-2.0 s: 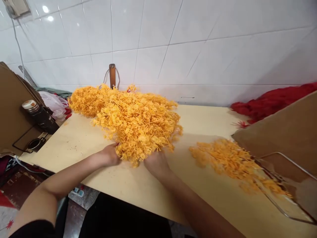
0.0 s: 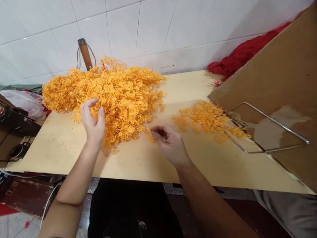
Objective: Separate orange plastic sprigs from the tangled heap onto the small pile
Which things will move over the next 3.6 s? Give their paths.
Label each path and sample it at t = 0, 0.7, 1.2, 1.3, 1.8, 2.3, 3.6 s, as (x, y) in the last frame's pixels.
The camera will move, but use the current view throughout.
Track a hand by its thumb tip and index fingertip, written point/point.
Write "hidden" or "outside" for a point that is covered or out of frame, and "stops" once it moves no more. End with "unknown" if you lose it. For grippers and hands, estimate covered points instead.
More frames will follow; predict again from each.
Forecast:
small orange plastic sprig: (148, 133) (139, 138) (145, 138) (145, 138) (138, 130) (156, 141) (142, 141)
left hand: (103, 108)/(101, 106) (138, 130)/(138, 127) (139, 129)/(143, 129) (140, 128)/(144, 129) (137, 126)/(141, 126) (149, 132)/(156, 132) (153, 141)/(156, 148)
right hand: (151, 131)/(152, 130) (156, 182)/(152, 187) (154, 144)/(150, 145) (148, 148)/(147, 146) (140, 177)/(145, 182) (159, 140)/(158, 141) unknown

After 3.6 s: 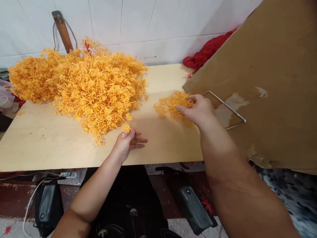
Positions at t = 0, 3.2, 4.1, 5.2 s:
branching orange plastic stem: hidden (137, 148) (133, 145) (131, 134)
left hand: (136, 128)/(139, 134) (127, 156)/(131, 150) (126, 128)/(128, 133) (123, 122)/(126, 127)

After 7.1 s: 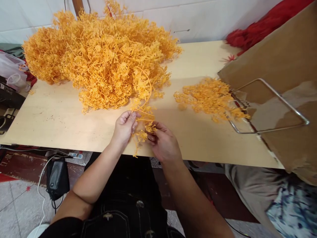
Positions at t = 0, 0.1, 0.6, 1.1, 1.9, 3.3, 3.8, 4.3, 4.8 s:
branching orange plastic stem: (143, 121) (141, 121) (138, 121) (136, 109) (141, 116) (133, 129) (135, 128) (128, 129) (141, 126)
small orange plastic sprig: hidden hidden (136, 136) (133, 221) hidden hidden hidden hidden hidden
left hand: (136, 112)/(139, 117) (136, 111)/(137, 116) (129, 106)/(130, 112) (121, 95)/(122, 103) (131, 105)/(133, 112) (135, 126)/(134, 128) (131, 121)/(133, 128) (124, 120)/(125, 127) (141, 111)/(146, 120)
right hand: (149, 130)/(152, 126) (154, 126)/(151, 127) (138, 141)/(139, 149) (139, 177)/(142, 187) (214, 81)/(212, 80) unknown

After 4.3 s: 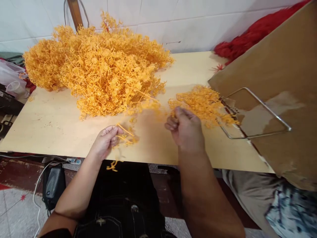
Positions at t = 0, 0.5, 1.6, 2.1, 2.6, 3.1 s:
branching orange plastic stem: (125, 136) (137, 133) (142, 134) (128, 138) (127, 128) (128, 132)
small orange plastic sprig: hidden hidden (164, 137) (135, 163) (152, 160) hidden
left hand: (120, 128)/(121, 134) (136, 119)/(142, 127) (138, 115)/(138, 120) (128, 109)/(128, 114) (119, 101)/(120, 107) (118, 106)/(120, 111)
right hand: (173, 107)/(178, 119) (136, 140)/(139, 144) (154, 127)/(148, 131) (126, 148)/(133, 157) (147, 146)/(146, 145) (128, 142)/(129, 141)

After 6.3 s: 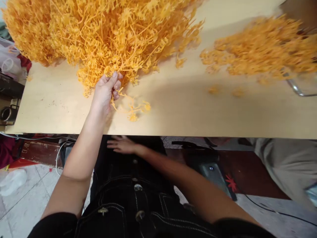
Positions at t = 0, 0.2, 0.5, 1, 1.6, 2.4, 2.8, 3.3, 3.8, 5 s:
branching orange plastic stem: (130, 107) (127, 115) (131, 110) (131, 112) (130, 114) (129, 113) (140, 89) (153, 94) (141, 111) hidden
left hand: (114, 66)/(118, 74) (115, 73)/(118, 80) (119, 71)/(122, 80) (122, 74)/(124, 84) (124, 76)/(124, 85) (115, 66)/(118, 74) (112, 63)/(116, 69) (128, 54)/(131, 64) (130, 55)/(134, 66) (135, 97)/(136, 94)

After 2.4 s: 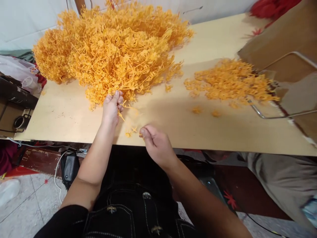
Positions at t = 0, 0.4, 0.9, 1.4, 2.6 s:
branching orange plastic stem: (130, 126) (138, 106) (148, 112) (139, 124) hidden
left hand: (119, 89)/(121, 95) (117, 85)/(119, 90) (129, 81)/(131, 88) (130, 82)/(133, 90) (135, 113)/(135, 110)
right hand: (142, 129)/(141, 138) (133, 171)/(143, 183) (171, 110)/(157, 122) (145, 145)/(145, 157) (129, 96)/(135, 100)

